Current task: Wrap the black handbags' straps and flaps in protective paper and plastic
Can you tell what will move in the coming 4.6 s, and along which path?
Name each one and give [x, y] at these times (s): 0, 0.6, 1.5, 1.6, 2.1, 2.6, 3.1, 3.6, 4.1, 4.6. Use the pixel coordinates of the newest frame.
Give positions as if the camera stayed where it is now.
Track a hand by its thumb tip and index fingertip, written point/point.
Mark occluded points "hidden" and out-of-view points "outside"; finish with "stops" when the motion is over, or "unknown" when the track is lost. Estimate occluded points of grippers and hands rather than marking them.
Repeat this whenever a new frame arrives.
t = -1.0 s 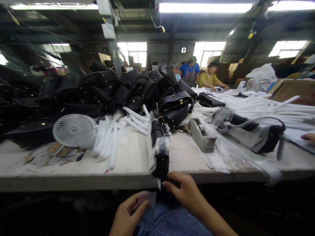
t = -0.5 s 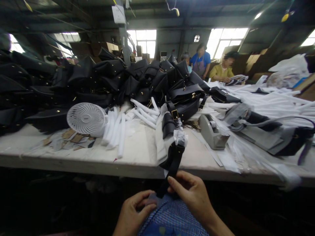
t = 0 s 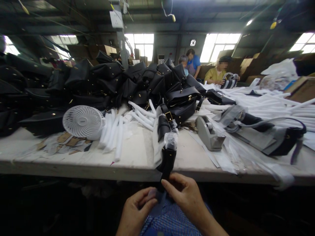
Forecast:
black handbag: [165, 139] [167, 134] [165, 134] [165, 134] [162, 135] stops
long strip of protective paper: [156, 202] [167, 181] [163, 178] [162, 179] [160, 180] [159, 177] [160, 175] [159, 176] [159, 179] [159, 179]
left hand: [157, 199]/[156, 189] [168, 166]/[166, 161] [162, 159]/[155, 153] [161, 161]/[155, 155] [156, 165]/[152, 162] [156, 165]/[154, 162] [157, 169]/[159, 164] [157, 163]/[158, 163] [159, 164]/[160, 164] [160, 167]/[159, 164]
right hand: [163, 181]/[163, 187] [175, 176]/[172, 170] [166, 162]/[165, 166] [166, 162]/[165, 167] [163, 164]/[161, 167] [161, 165]/[161, 168] [161, 164]/[160, 167] [161, 165]/[160, 167] [161, 166]/[160, 168] [162, 163]/[161, 170]

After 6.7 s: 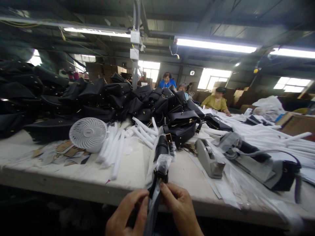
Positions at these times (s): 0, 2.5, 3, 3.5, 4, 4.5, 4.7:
long strip of protective paper: [154, 205] hidden hidden [159, 197] [156, 200] stops
piece of clear tape: hidden hidden [226, 171] [172, 197] [158, 187] hidden hidden
right hand: [160, 184]/[161, 203] [224, 154]/[222, 156] [224, 168]/[223, 173] [172, 195]/[172, 201] [159, 185]/[162, 195] [164, 191]/[160, 195] [163, 190]/[159, 192]

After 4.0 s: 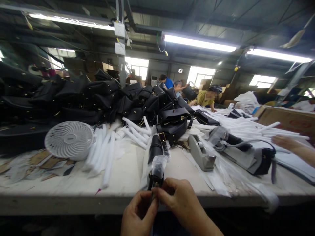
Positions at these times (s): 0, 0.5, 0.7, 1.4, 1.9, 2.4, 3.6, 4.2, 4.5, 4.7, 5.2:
black handbag: [156, 157] [157, 158] [157, 158] [158, 158] [155, 157] [154, 153] hidden [160, 164] [166, 171] [164, 170] [175, 155]
long strip of protective paper: [153, 205] [154, 203] [154, 205] [157, 206] [156, 220] [157, 222] hidden [164, 199] hidden hidden hidden
clear plastic sleeve: [159, 165] [159, 165] [159, 165] [159, 165] [158, 163] hidden [161, 166] [164, 172] [183, 180] [178, 177] [181, 135]
left hand: [160, 197]/[157, 199] [159, 200]/[157, 200] [159, 200]/[157, 202] [164, 201]/[161, 207] [164, 202]/[159, 204] [163, 201]/[159, 202] unknown
right hand: [156, 188]/[159, 198] [161, 194]/[157, 199] [159, 193]/[155, 195] [159, 191]/[157, 200] [157, 196]/[151, 196] unknown

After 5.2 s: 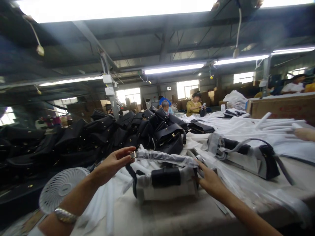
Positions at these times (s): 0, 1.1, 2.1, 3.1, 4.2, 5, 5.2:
black handbag: [165, 182] [155, 179] [157, 178] [158, 180] [162, 183] [165, 193] [163, 193]
clear plastic sleeve: [167, 158] [162, 152] [164, 150] [161, 152] [164, 156] [157, 152] [157, 151]
left hand: [133, 155]/[135, 149] [138, 159]/[140, 154] [128, 156]/[129, 157] [130, 162]/[135, 161] [137, 159]/[138, 166] unknown
right hand: [194, 174]/[190, 158] [142, 155]/[142, 156] [153, 144]/[150, 146] [151, 149]/[149, 149] [177, 165]/[175, 159] [178, 148]/[173, 145] [180, 149]/[172, 143]

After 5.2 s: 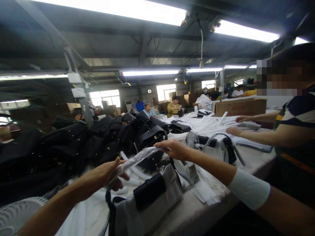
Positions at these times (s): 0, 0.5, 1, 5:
clear plastic sleeve: [139, 157] [141, 152] [141, 152] [145, 153]
left hand: [121, 158]/[130, 161] [131, 151]/[132, 157] [126, 152]/[131, 156] outside
right hand: [162, 151]/[154, 146] [164, 155]/[156, 154] [164, 156]/[160, 158] outside

